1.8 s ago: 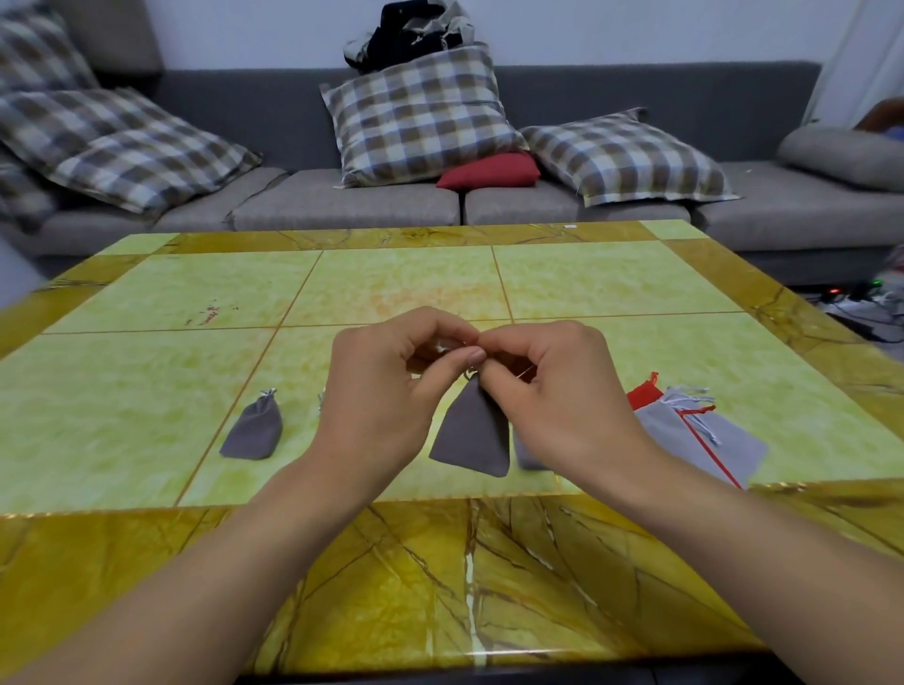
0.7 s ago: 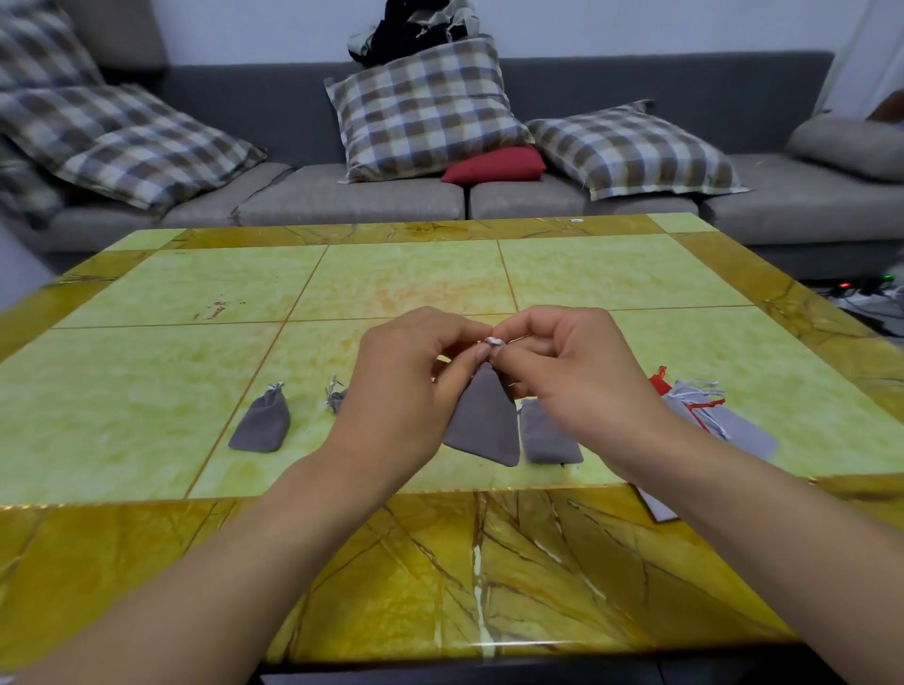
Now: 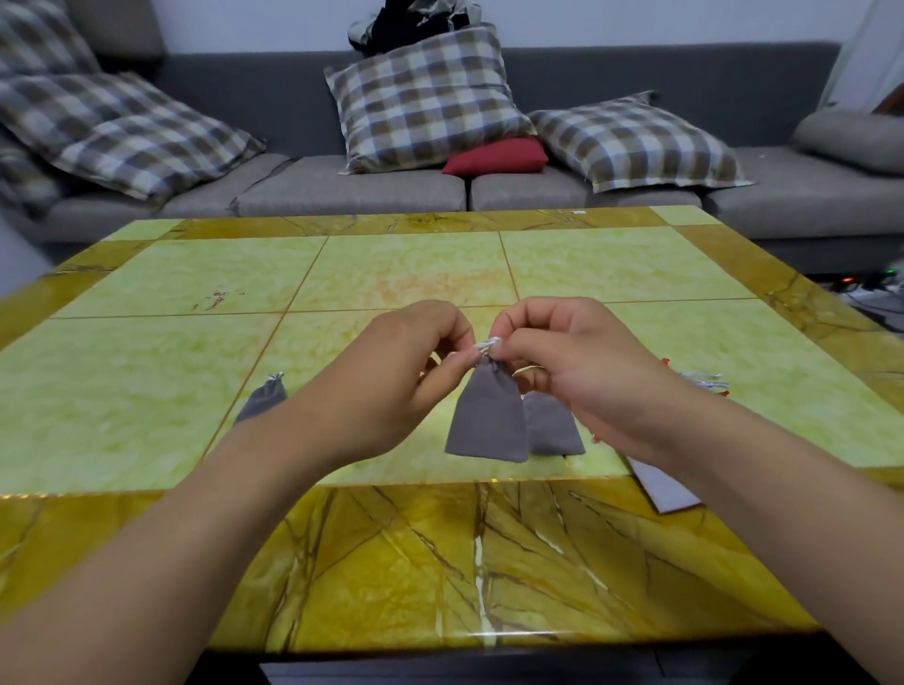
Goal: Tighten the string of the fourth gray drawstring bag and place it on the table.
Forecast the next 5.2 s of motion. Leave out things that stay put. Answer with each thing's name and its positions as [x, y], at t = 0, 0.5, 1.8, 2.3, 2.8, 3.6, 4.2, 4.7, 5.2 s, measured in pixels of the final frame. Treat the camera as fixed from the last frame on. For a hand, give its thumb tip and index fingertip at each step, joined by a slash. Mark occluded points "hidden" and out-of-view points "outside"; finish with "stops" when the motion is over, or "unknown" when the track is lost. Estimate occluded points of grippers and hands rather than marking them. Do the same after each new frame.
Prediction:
small gray drawstring bag: [489, 415] [466, 428] [522, 358] [486, 370] [486, 405] [511, 418] [475, 396] [475, 411] [476, 423]
left hand: [480, 348]/[466, 361] [484, 354]/[476, 364] [476, 307]/[482, 342] [471, 332]/[460, 387] [462, 343]/[462, 370] [495, 353]/[491, 390] [485, 303]/[503, 355] [488, 342]/[501, 355] [488, 355]/[510, 366]
right hand: [488, 348]/[486, 353] [496, 376]/[494, 387] [552, 291]/[578, 299] [499, 353]/[495, 334] [485, 359]/[502, 386] [495, 366]/[514, 382] [503, 361]/[509, 372] [509, 346]/[501, 331] [500, 346]/[499, 351]

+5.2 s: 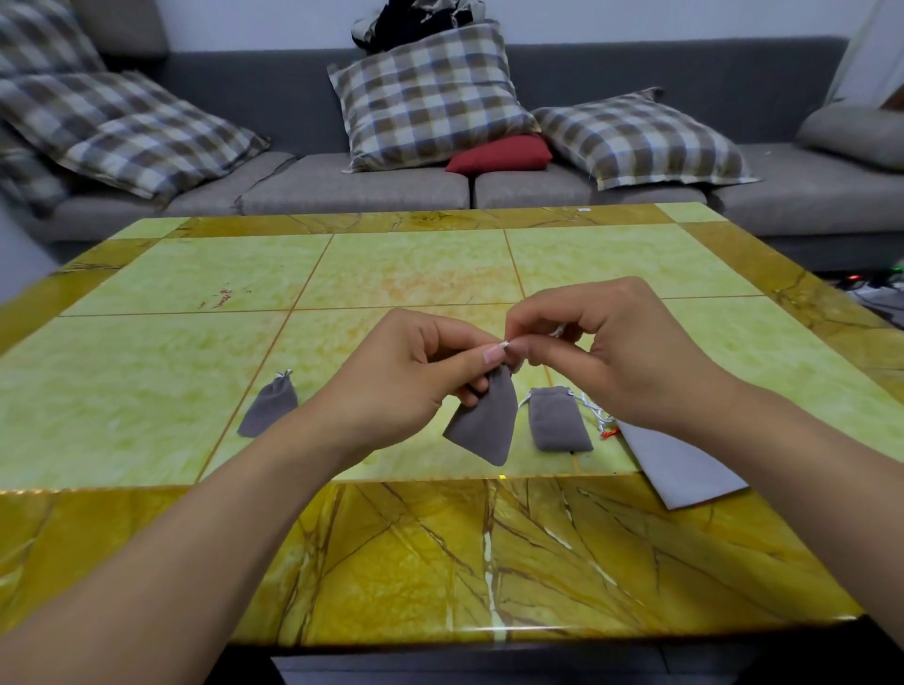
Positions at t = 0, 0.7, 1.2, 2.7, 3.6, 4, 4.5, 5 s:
small gray drawstring bag: [486, 419] [505, 401] [507, 425] [501, 397] [505, 391] [519, 399] [519, 412] [512, 410]
left hand: [498, 351]/[519, 362] [496, 335]/[496, 325] [502, 358]/[518, 355] [485, 330]/[492, 322] [482, 326]/[491, 317] [488, 332]/[498, 326] [496, 336]/[509, 320] [522, 343]/[513, 317]
right hand: [509, 343]/[509, 347] [527, 341]/[517, 329] [514, 338]/[512, 329] [505, 337]/[501, 332] [500, 337]/[477, 344] [505, 337]/[492, 355] [502, 315]/[474, 356] [504, 319]/[493, 333]

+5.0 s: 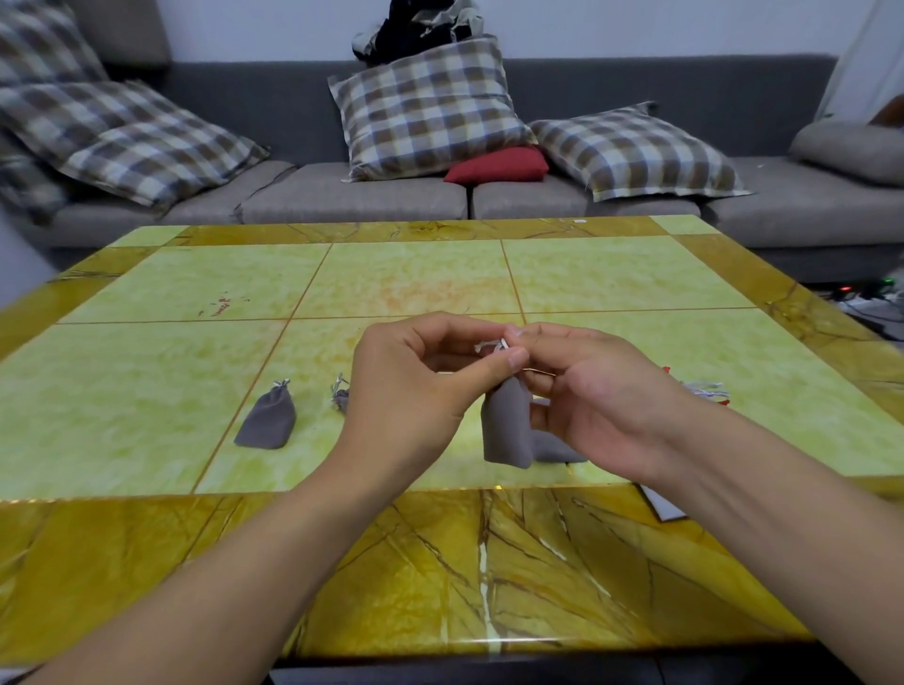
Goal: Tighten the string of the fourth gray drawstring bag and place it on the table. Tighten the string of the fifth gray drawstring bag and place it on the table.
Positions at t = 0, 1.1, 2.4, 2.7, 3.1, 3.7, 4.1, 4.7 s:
small gray drawstring bag: [507, 422] [467, 378] [352, 403] hidden hidden hidden hidden hidden
small gray drawstring bag: [552, 445] [552, 445] [552, 445] [537, 430] [516, 395] [482, 375] [529, 326] [557, 417]
left hand: [517, 356]/[509, 331] [468, 314]/[471, 298] [360, 403]/[324, 345] [486, 382]/[456, 333] [483, 379]/[485, 378] [424, 288]/[416, 335] [418, 265]/[422, 309] [480, 305]/[517, 321]
right hand: [500, 333]/[489, 346] [514, 305]/[515, 327] [553, 398]/[564, 376] [545, 386]/[562, 399] [521, 367]/[519, 359] [532, 323]/[536, 349] [572, 262]/[587, 285] [523, 309]/[517, 348]

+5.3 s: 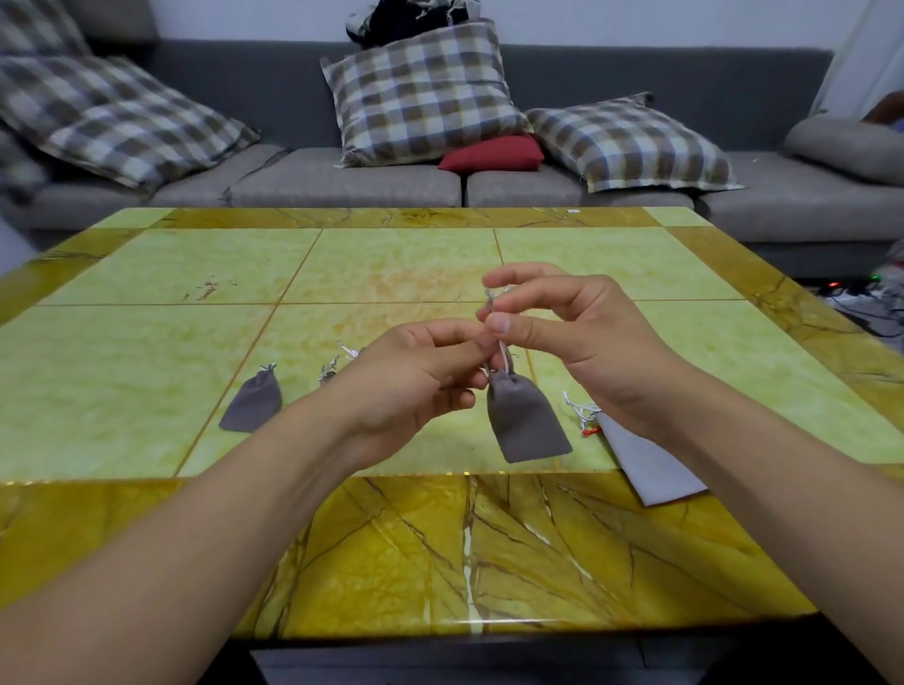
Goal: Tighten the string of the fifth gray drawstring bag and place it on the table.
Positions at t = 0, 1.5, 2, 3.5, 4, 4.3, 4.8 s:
small gray drawstring bag: [524, 418] [486, 412] [490, 395] [469, 384] [467, 399] [478, 363] [482, 329]
left hand: [496, 344]/[506, 356] [480, 341]/[491, 329] [482, 335]/[487, 322] [479, 328]/[484, 315] [477, 324]/[489, 322] [434, 297]/[453, 307] [447, 290]/[462, 288]
right hand: [495, 327]/[489, 316] [476, 351]/[481, 362] [483, 344]/[478, 365] [486, 329]/[457, 328] [491, 328]/[481, 337] [526, 330]/[519, 356] [522, 264]/[534, 291]

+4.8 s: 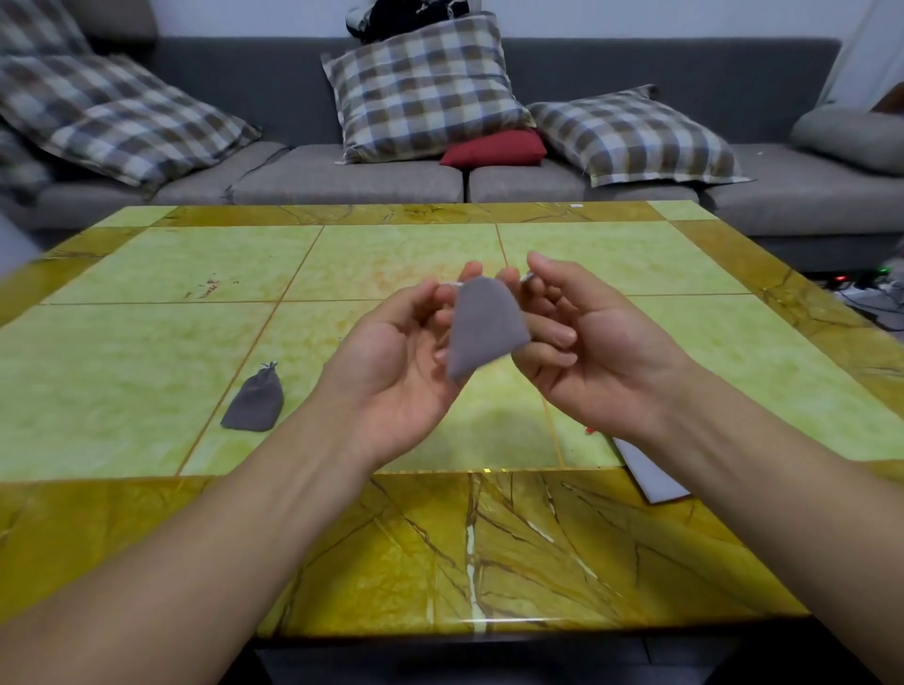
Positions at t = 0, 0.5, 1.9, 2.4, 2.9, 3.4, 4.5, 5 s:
small gray drawstring bag: [484, 325] [497, 377] [460, 380] [479, 408] [478, 398] [464, 418] [516, 414] [537, 389]
left hand: [448, 285]/[464, 283] [477, 338]/[472, 323] [468, 331]/[486, 348] [489, 335]/[501, 353] [490, 334]/[499, 345] [489, 350]/[490, 361] [497, 359]/[498, 342] [506, 344]/[511, 334]
right hand: [525, 258]/[537, 286] [492, 328]/[508, 328] [491, 347]/[497, 365] [499, 357]/[505, 375] [500, 345]/[505, 348] [498, 347]/[487, 350] [501, 342]/[497, 340] [503, 329]/[498, 320]

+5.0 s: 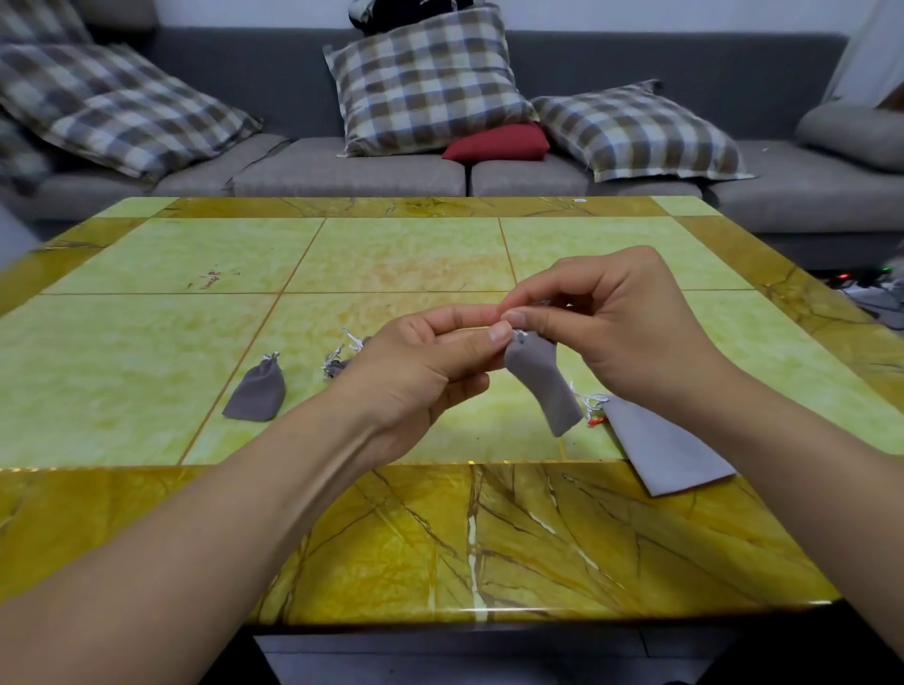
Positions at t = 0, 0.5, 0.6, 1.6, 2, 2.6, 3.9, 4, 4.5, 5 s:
small gray drawstring bag: [541, 380] [535, 448] [539, 446] [491, 360] [502, 376] [492, 374] [578, 366] [563, 385] [529, 382] [509, 372]
left hand: [510, 334]/[515, 325] [528, 386]/[523, 344] [528, 381]/[521, 344] [474, 309]/[482, 286] [483, 318]/[494, 319] [486, 328]/[503, 318] [502, 332]/[509, 342] [502, 337]/[508, 351] [501, 324]/[504, 334] [488, 308]/[500, 308]
right hand: [507, 320]/[502, 311] [519, 353]/[506, 337] [510, 352]/[500, 340] [498, 302]/[496, 317] [497, 328]/[489, 324] [502, 325]/[495, 334] [516, 322]/[506, 316] [507, 320]/[499, 318] [502, 322]/[500, 326] [503, 312]/[490, 333]

